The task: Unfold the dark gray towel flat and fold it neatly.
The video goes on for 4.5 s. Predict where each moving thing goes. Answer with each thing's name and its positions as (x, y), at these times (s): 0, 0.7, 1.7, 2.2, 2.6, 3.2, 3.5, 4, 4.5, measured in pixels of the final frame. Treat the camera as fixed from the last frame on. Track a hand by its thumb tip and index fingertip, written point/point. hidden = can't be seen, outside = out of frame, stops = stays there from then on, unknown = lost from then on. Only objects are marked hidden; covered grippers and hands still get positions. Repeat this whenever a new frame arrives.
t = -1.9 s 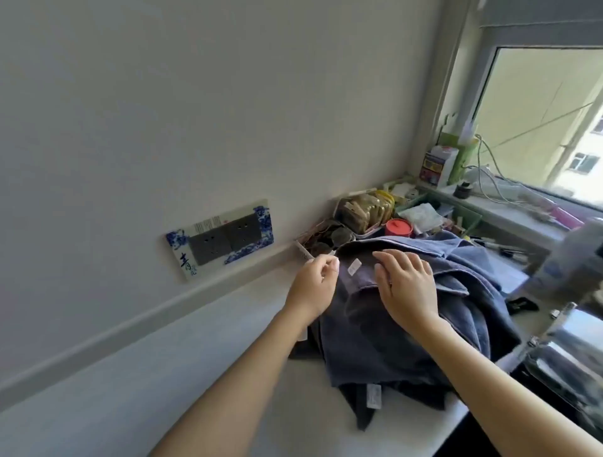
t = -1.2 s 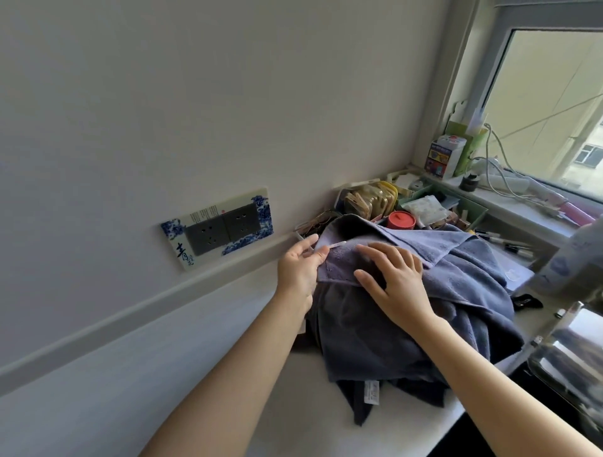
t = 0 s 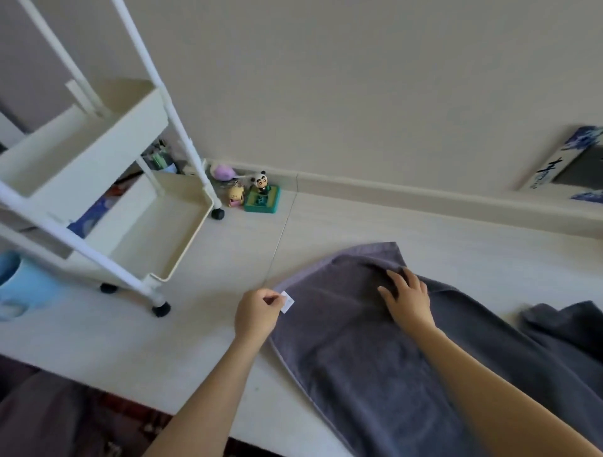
dark gray towel: (415, 363) (334, 347) (374, 318) (383, 318) (381, 325) (390, 339) (391, 335) (408, 327) (408, 329)
left hand: (281, 296)/(282, 298) (241, 299)/(237, 292) (295, 283)/(285, 261) (309, 304)/(299, 276) (332, 336)/(323, 304) (395, 319)/(376, 288) (417, 290)/(396, 267) (412, 292)/(395, 265) (423, 288)/(401, 261)
right hand: (381, 285)/(388, 269) (305, 254)/(303, 230) (338, 279)/(348, 262) (373, 323)/(376, 301) (367, 356)/(367, 330) (434, 325)/(433, 301) (450, 287)/(450, 267) (448, 286)/(443, 267) (508, 317)/(503, 296)

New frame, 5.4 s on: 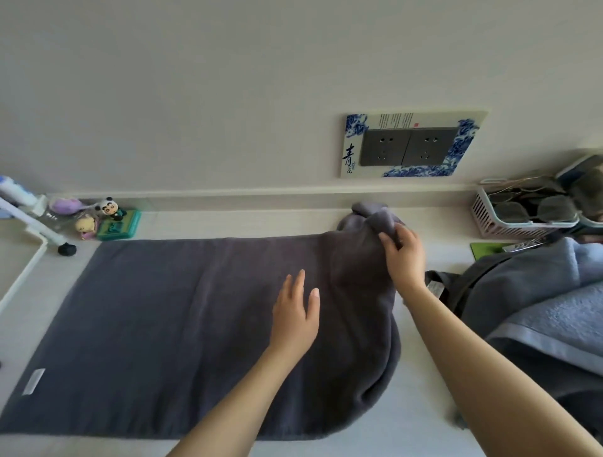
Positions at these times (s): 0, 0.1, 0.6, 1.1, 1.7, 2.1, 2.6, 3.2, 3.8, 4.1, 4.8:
dark gray towel: (240, 330) (236, 331) (216, 337) (212, 336) (209, 339) (197, 335) (220, 336) (244, 318) (467, 313) outside (575, 354)
left hand: (313, 289)/(302, 268) (302, 276)/(292, 259) (264, 291)/(276, 294) (308, 317)/(310, 314) (263, 293)/(267, 304) (269, 269)/(280, 272) (277, 243)/(293, 249) (221, 153)/(226, 161) (505, 64)/(494, 75) outside outside
right hand: (382, 234)/(385, 229) (362, 238)/(361, 227) (296, 316)/(295, 299) (332, 315)/(329, 309) (298, 298)/(304, 295) (268, 260)/(280, 261) (294, 237)/(321, 253) (360, 283)/(379, 302) outside outside outside

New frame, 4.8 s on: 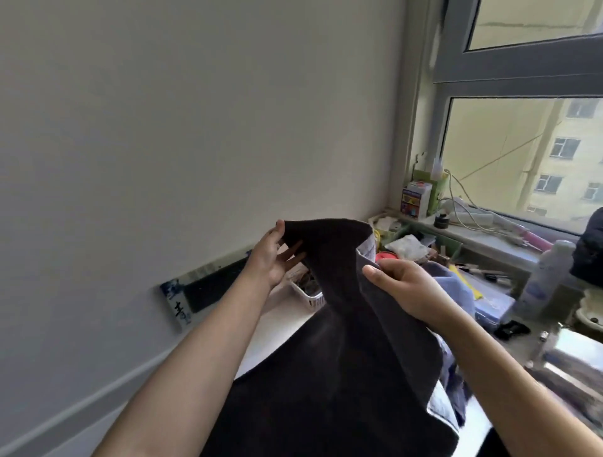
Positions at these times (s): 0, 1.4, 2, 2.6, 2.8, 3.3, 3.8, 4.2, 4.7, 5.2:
dark gray towel: (339, 372) outside outside outside outside outside outside outside outside outside
left hand: (284, 221)/(292, 229) outside outside outside outside outside outside outside outside outside
right hand: (362, 267)/(362, 285) outside outside outside outside outside outside outside outside outside

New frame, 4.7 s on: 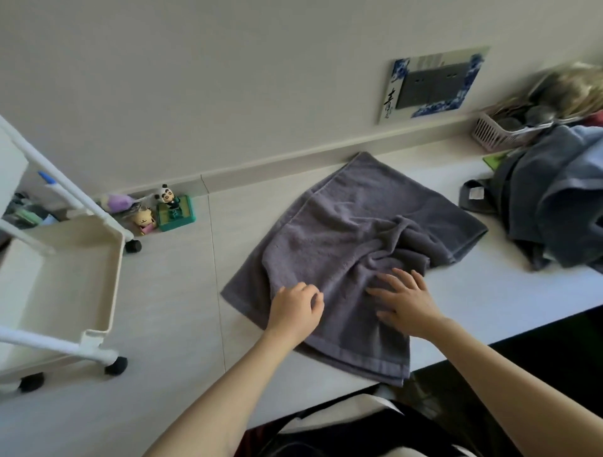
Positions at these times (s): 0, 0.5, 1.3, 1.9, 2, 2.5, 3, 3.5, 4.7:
dark gray towel: (356, 259) (363, 263) (356, 265) (356, 266) (356, 266) (354, 267) (354, 265) (352, 263) (325, 290)
left hand: (319, 291)/(315, 297) (281, 263)/(272, 269) (230, 275)/(220, 275) (275, 292)/(264, 273) (277, 296)/(267, 273) (272, 292)/(266, 271) (283, 296)/(267, 269) (292, 285)/(270, 271) (261, 262)/(232, 252)
right hand: (372, 309)/(366, 284) (344, 311)/(348, 285) (327, 320)/(345, 308) (301, 352)/(305, 333) (296, 363)/(302, 343) (288, 352)/(292, 350) (316, 333)/(318, 306) (352, 282)/(355, 262) (358, 229)/(357, 216)

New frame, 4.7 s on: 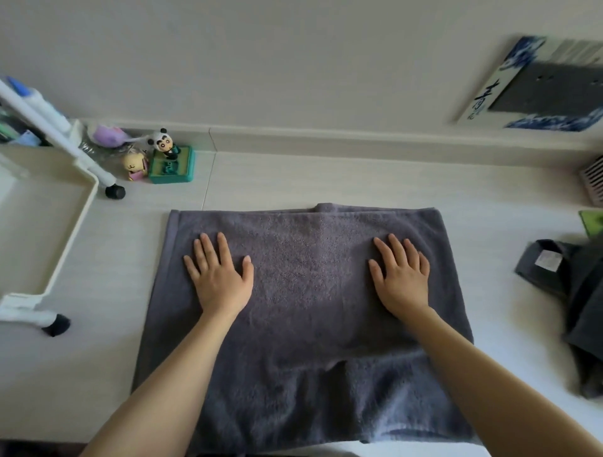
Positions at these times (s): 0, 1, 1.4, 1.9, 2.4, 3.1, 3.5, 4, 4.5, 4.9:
dark gray towel: (306, 316) (314, 309) (317, 304) (321, 302) (320, 301) (322, 293) (323, 289) (321, 292) (311, 294) (310, 295)
left hand: (245, 258)/(217, 235) (311, 238)/(287, 215) (309, 239)/(286, 218) (310, 240)/(292, 219) (333, 232)/(313, 210) (357, 269)/(347, 243) (364, 278)/(354, 250) (362, 299)/(343, 266) (348, 346)/(341, 305) (345, 348)/(337, 304)
right hand: (373, 258)/(379, 237) (409, 225)/(413, 219) (420, 224)/(427, 218) (430, 213)/(441, 216) (425, 206)/(432, 205) (381, 279)/(375, 252) (397, 271)/(394, 249) (437, 331)/(442, 313) (494, 395)/(500, 398) (492, 383)/(509, 383)

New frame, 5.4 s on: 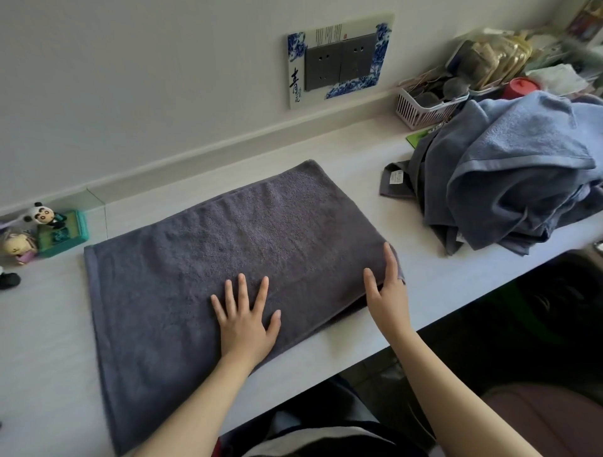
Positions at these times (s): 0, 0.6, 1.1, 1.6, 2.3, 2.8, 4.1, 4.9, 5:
dark gray towel: (231, 283) (230, 283) (236, 280) (242, 268) (246, 264) (239, 263) (266, 269) stops
left hand: (276, 314)/(261, 282) (285, 323)/(282, 290) (287, 315)/(282, 280) (245, 204)/(235, 190) (247, 188)/(241, 186) (273, 258)/(269, 231) (215, 328)/(210, 303) (184, 369)/(198, 362) (184, 370)/(199, 364)
right hand: (365, 269)/(384, 241) (379, 285)/(396, 263) (344, 272)/(357, 247) (319, 270)/(332, 248) (320, 275)/(332, 249) (320, 273)/(332, 249) (286, 289)/(281, 260) (200, 416)/(211, 381) (204, 412)/(212, 385)

